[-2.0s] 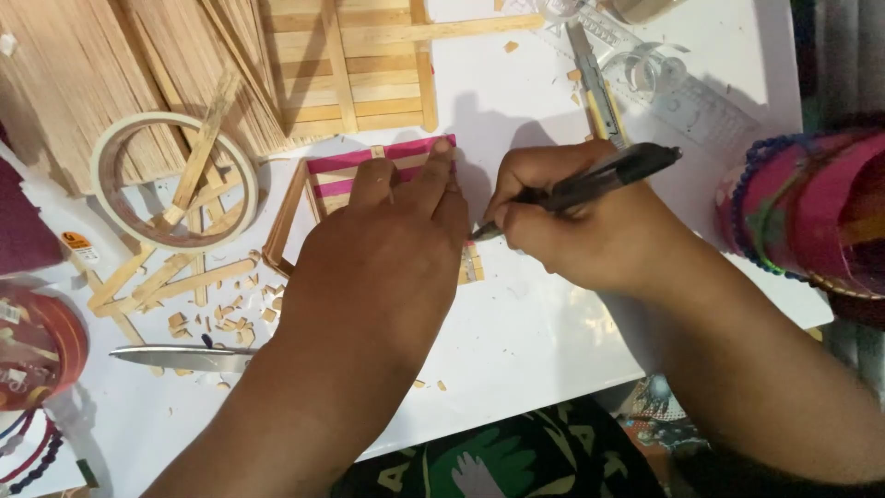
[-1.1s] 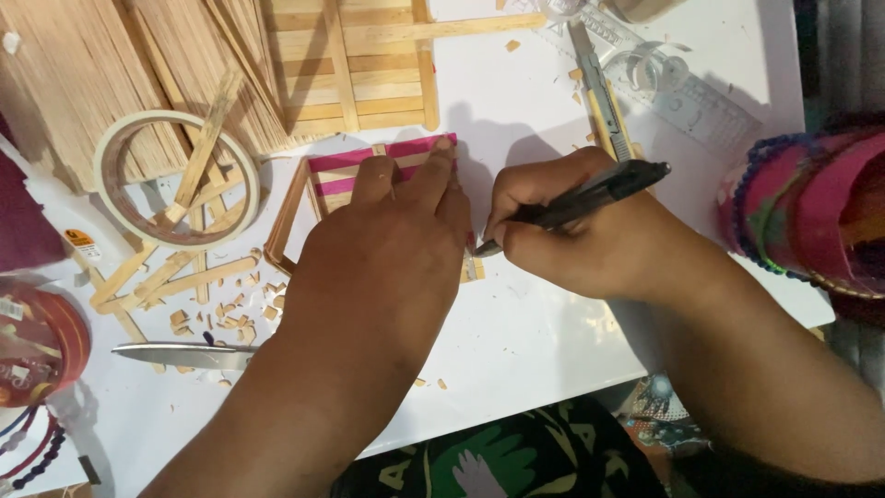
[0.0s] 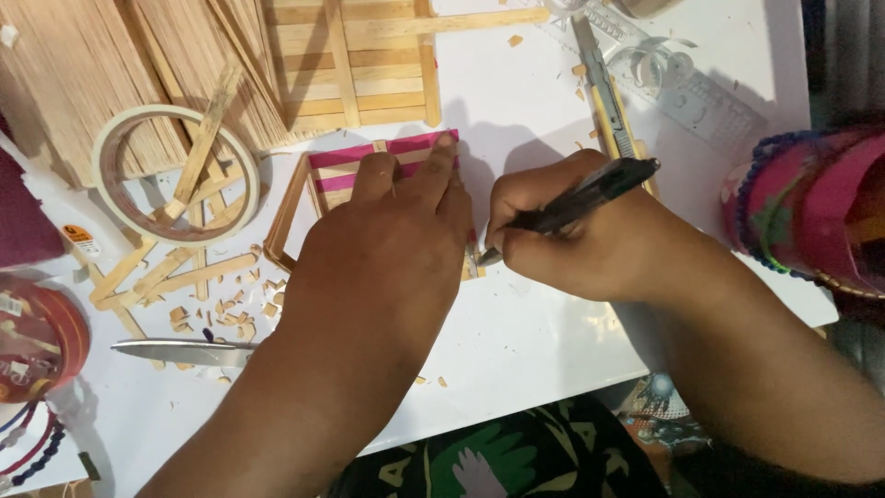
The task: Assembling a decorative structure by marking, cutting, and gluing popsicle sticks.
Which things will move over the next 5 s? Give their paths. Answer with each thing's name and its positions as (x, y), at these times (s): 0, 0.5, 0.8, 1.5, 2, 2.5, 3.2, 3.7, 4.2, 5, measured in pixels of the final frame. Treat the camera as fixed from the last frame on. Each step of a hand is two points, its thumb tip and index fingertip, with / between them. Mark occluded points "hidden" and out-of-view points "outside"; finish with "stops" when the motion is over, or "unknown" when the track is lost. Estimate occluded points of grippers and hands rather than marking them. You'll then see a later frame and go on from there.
black pen: (571, 208) (592, 154) (606, 119) (604, 91) (604, 92) (620, 104) (655, 161) (652, 242) (320, 493) outside
small clear plastic ruler: (469, 261) (469, 261) (469, 261) (469, 261) (469, 261) (469, 261) (452, 234) (431, 460) (223, 350) (216, 332)
left hand: (412, 251)/(448, 173) (414, 247)/(445, 180) (418, 250)/(444, 196) (416, 248)/(443, 184) (413, 249)/(441, 183) (414, 248)/(441, 188) (443, 310)/(450, 284) outside/(373, 474) (192, 385)/(190, 400) (181, 376)/(191, 354)
right hand: (512, 241)/(500, 252) (501, 184)/(508, 204) (501, 155)/(504, 171) (497, 112)/(503, 127) (497, 124)/(496, 133) (496, 122)/(496, 137) (515, 109)/(489, 104) (527, 161)/(507, 131) (411, 416)/(427, 385) (429, 387)/(466, 350)

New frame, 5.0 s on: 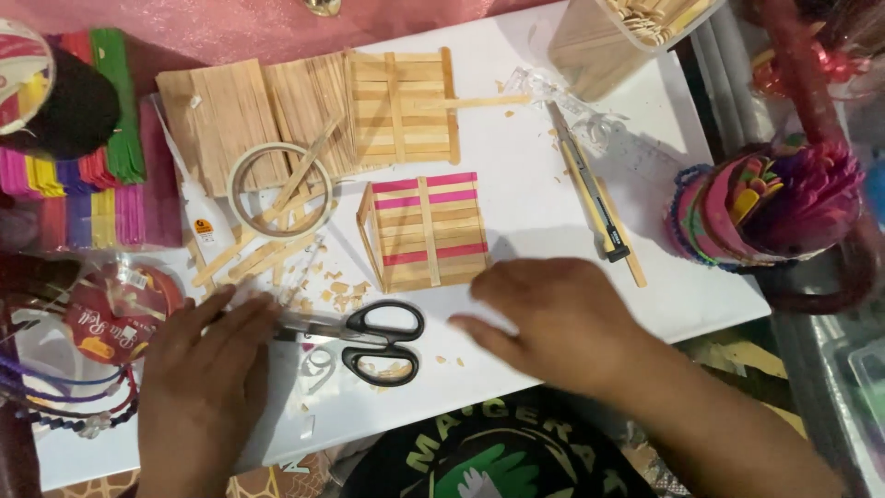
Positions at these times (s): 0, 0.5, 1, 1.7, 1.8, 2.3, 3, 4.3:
pink-striped popsicle stick panel with triangular frame: (423, 232) (423, 231) (342, 241) (259, 192) (264, 186) (217, 169) (435, 205) (299, 222)
black pen: (283, 332) (247, 288) stops
black-handled scissors: (332, 332) (332, 332) (332, 332) (364, 342) (368, 345) (537, 291) (609, 145) (501, 225)
small clear plastic ruler: (293, 297) hidden hidden hidden hidden (279, 319) stops
left hand: (260, 334)/(273, 312) (388, 299)/(372, 254) (275, 326)/(274, 307) (257, 351)/(232, 324) (250, 346)/(220, 326) (211, 380)/(203, 374) (390, 343)/(380, 321) (434, 216)/(461, 219)
right hand: (457, 326)/(483, 307) (505, 300)/(512, 284) (528, 290)/(524, 280) (441, 347)/(401, 334) (435, 368)/(394, 334) (572, 373)/(529, 309) (540, 230)/(570, 173) (520, 283)/(455, 240)

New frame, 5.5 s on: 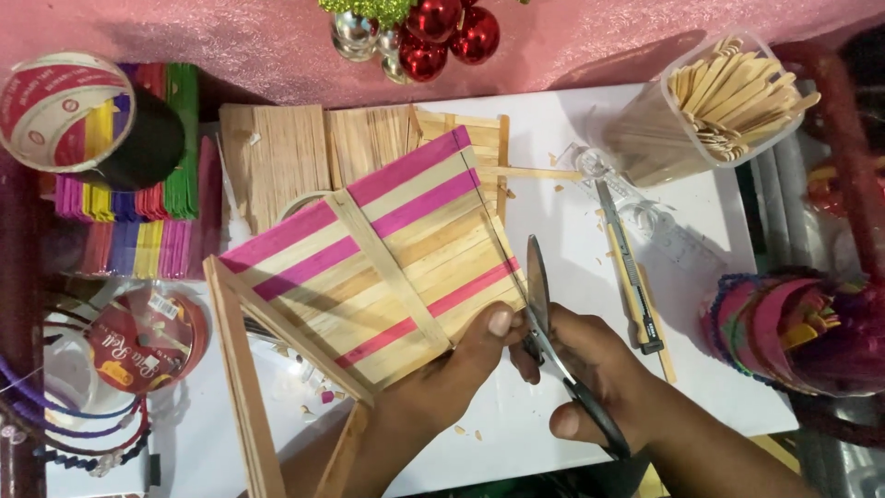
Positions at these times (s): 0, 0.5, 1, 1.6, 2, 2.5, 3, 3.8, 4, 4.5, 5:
black-handled scissors: (550, 354) (552, 353) (553, 350) (544, 354) (550, 353) (546, 356) (543, 362) (536, 364) stops
left hand: (513, 312)/(532, 323) (514, 314)/(531, 307) (515, 310)/(532, 304) (511, 305)/(521, 346) (516, 306)/(538, 304) (516, 309)/(535, 327) (504, 323)/(522, 325) (506, 305)/(516, 307) (504, 305)/(510, 333) (514, 315)/(523, 357) (509, 309)/(521, 348)
right hand: (562, 421)/(497, 329) (562, 423)/(494, 324) (563, 418)/(494, 323) (545, 412)/(504, 349) (556, 417)/(498, 339) (545, 414)/(498, 345) (545, 423)/(495, 348) (536, 422)/(491, 357) (529, 418)/(492, 358) (540, 421)/(516, 374) (529, 413)/(501, 365)

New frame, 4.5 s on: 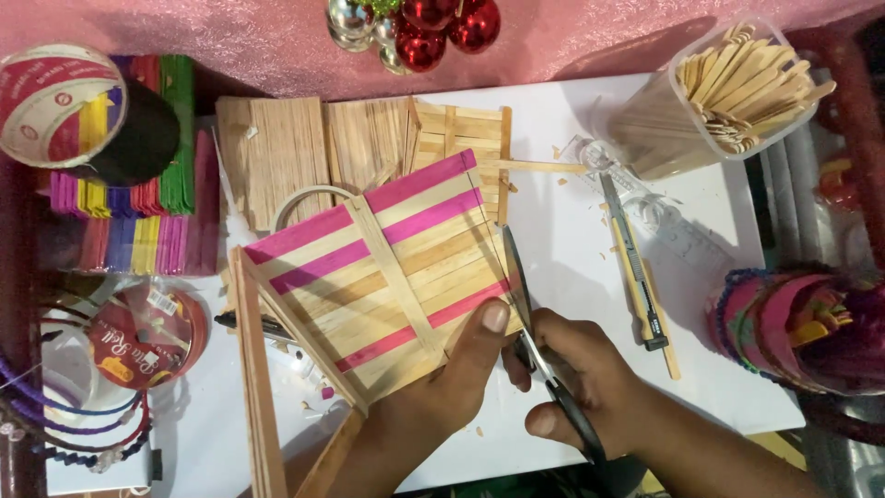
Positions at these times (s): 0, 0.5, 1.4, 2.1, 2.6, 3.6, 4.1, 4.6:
pink-striped popsicle stick panel with triangular frame: (376, 277) (377, 274) (383, 281) (387, 284) (384, 278) (530, 240) (577, 249) (538, 376)
black-handled scissors: (536, 360) (534, 356) (533, 361) (533, 362) (530, 362) (744, 242) (738, 223) (634, 281)
left hand: (513, 313)/(523, 355) (508, 307)/(520, 346) (495, 308)/(515, 361) (499, 311)/(517, 357) (486, 303)/(501, 318) (510, 304)/(522, 188) (535, 361)/(548, 291) (499, 350)/(535, 291)
right hand: (539, 421)/(516, 371) (528, 412)/(500, 362) (525, 414)/(503, 365) (527, 421)/(507, 367) (514, 413)/(506, 367) (664, 296)/(682, 247) (637, 279)/(657, 226) (600, 356)/(583, 294)

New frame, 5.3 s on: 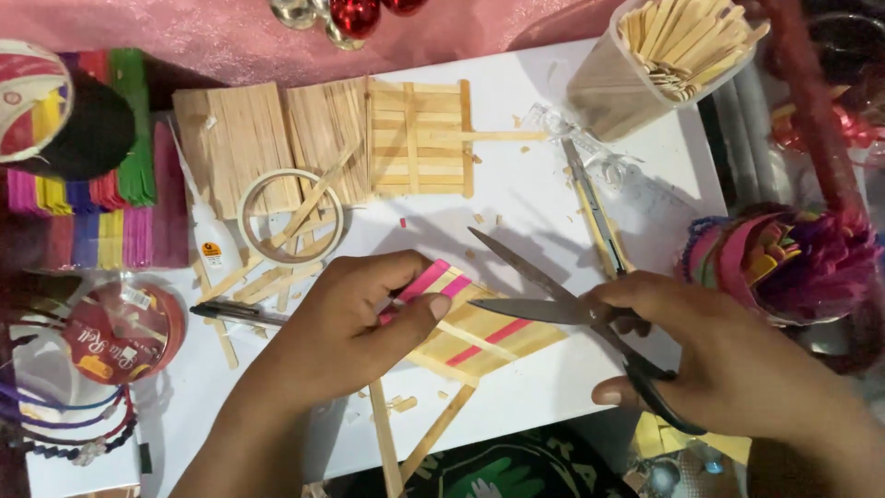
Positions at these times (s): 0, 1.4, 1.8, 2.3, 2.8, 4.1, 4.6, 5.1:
pink-striped popsicle stick panel with triangular frame: (470, 335) (452, 319) (500, 257) (513, 273) (392, 172) (434, 210) (454, 216) (473, 219)
black-handled scissors: (595, 321) (587, 321) (630, 233) (642, 176) (594, 342) (555, 333) (520, 350) (547, 348)
left hand: (446, 298)/(387, 319) (440, 290)/(436, 303) (444, 265)/(419, 250) (449, 288)/(447, 283) (370, 233)/(313, 181) (387, 238)/(382, 210) (364, 239)/(391, 160) (411, 254)/(395, 194)
right hand: (598, 402)/(589, 309) (595, 388)/(582, 307) (569, 301)/(577, 246) (569, 219)/(574, 169) (606, 410)/(567, 365) (563, 397)/(537, 344) (539, 408)/(506, 368) (558, 406)/(531, 359)

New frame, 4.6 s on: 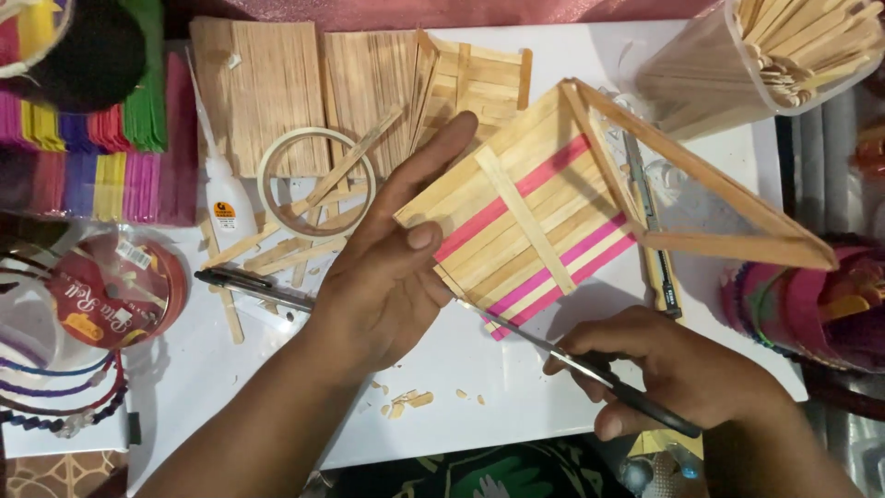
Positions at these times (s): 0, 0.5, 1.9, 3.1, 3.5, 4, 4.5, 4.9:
pink-striped popsicle stick panel with triangular frame: (539, 210) (530, 210) (521, 186) (518, 186) (518, 188) stops
black-handled scissors: (574, 364) (602, 365) (598, 353) stops
left hand: (438, 228)/(462, 133) (459, 241)/(441, 169) (479, 233)/(486, 184) (481, 234)/(489, 187) (481, 237)/(491, 188) stops
right hand: (598, 435)/(550, 379) (616, 434)/(576, 371) (625, 425)/(562, 360) (622, 420)/(568, 360) (618, 420)/(568, 359) (613, 420)/(575, 355) (621, 428)/(572, 361) (615, 421)/(574, 359)

